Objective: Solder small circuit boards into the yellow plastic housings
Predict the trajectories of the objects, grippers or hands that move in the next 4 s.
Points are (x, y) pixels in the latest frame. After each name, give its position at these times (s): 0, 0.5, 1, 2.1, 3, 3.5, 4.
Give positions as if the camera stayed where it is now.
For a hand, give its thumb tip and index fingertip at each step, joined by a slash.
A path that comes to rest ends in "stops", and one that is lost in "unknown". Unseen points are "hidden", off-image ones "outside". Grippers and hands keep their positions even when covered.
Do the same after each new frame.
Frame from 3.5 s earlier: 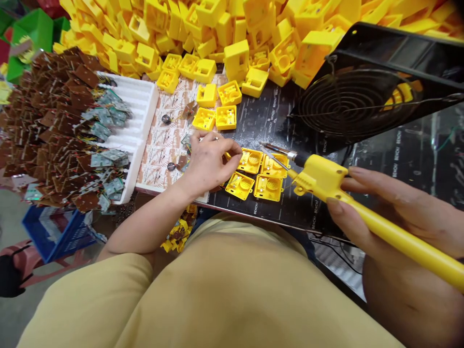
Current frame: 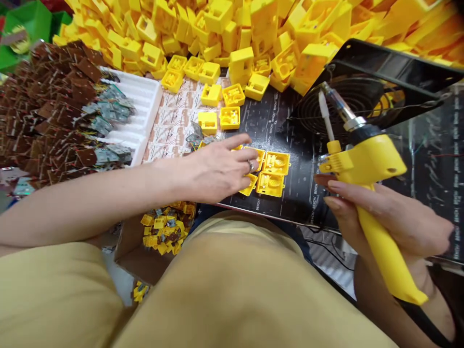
yellow soldering gun: hidden (363, 172) (292, 153) hidden (338, 196) (341, 181) (343, 161)
small wired circuit board: hidden hidden (225, 173) hidden hidden (246, 174) (250, 169)
left hand: (236, 178)/(234, 188) (250, 162)/(227, 156) (235, 157)/(228, 161) (258, 156)/(253, 160) (260, 158)/(257, 164) (249, 132)/(231, 146) (245, 160)/(243, 161)

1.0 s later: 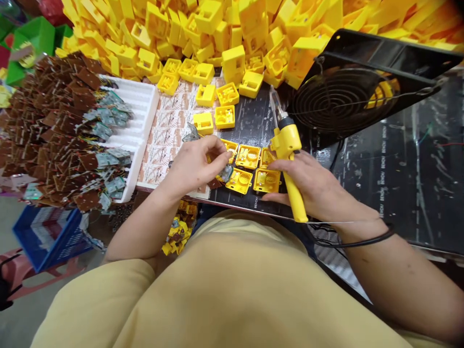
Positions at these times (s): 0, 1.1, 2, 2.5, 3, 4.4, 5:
yellow soldering gun: (287, 150) hidden (336, 192) (336, 176) (336, 155) hidden (323, 197)
small wired circuit board: (223, 172) hidden hidden (243, 172) (246, 168) hidden (238, 176)
left hand: (230, 156)/(224, 161) (255, 154)/(251, 159) (257, 156)/(254, 162) (243, 130)/(227, 145) (242, 159)/(241, 160) (254, 164)/(249, 170) (253, 161)/(250, 165)

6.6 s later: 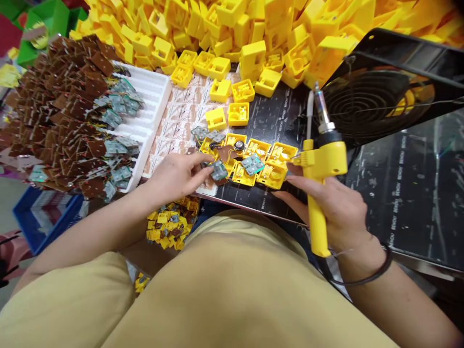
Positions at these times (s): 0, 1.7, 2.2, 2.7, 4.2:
yellow soldering gun: (319, 169) hidden (360, 214) (348, 213) hidden
small wired circuit board: (219, 170) (260, 163) (257, 161) (255, 159) hidden
left hand: (213, 165)/(215, 161) (262, 172)/(254, 175) (262, 171)/(252, 176) (253, 169)/(250, 171) (269, 163)/(257, 168)

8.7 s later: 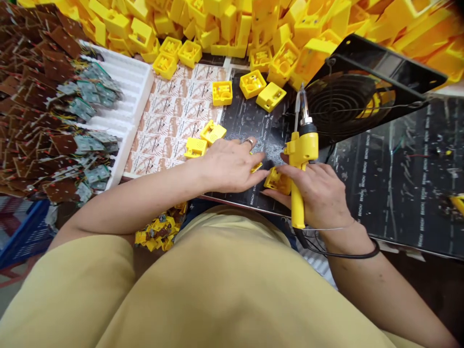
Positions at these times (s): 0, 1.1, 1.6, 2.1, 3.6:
yellow soldering gun: (301, 155) (270, 159) (276, 140) (245, 89) (277, 137)
yellow plastic housing: (195, 147) (195, 147) (195, 151) (208, 148) (216, 168)
yellow plastic housing: (212, 132) (212, 132) (212, 132) (227, 128) (261, 159)
yellow plastic housing: (255, 166) (248, 180) (239, 182) stops
yellow plastic housing: (278, 180) hidden (265, 186) stops
left hand: (265, 170)/(258, 157) (210, 187)/(212, 165) (196, 164)/(209, 161) (196, 133)/(203, 140) (211, 162)/(213, 147)
right hand: (266, 187)/(278, 170) (247, 194)/(248, 177) (247, 183)/(245, 164) (225, 131)/(226, 120) (253, 183)/(256, 158)

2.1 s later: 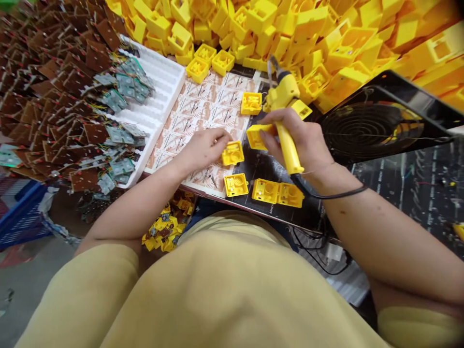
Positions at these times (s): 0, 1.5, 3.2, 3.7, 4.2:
yellow soldering gun: (283, 102) (308, 150) hidden hidden (313, 174)
yellow plastic housing: (232, 153) (239, 173) (251, 159) stops
yellow plastic housing: (259, 136) (288, 169) (294, 173) stops
bunch of wired circuit boards: hidden hidden (127, 73) (94, 17) (190, 110)
left hand: (223, 137)/(226, 144) (235, 167)/(235, 152) (128, 91)/(131, 70) (110, 19)/(96, 3) (120, 113)/(115, 107)
right hand: (256, 138)/(256, 128) (278, 192)/(284, 168) unknown

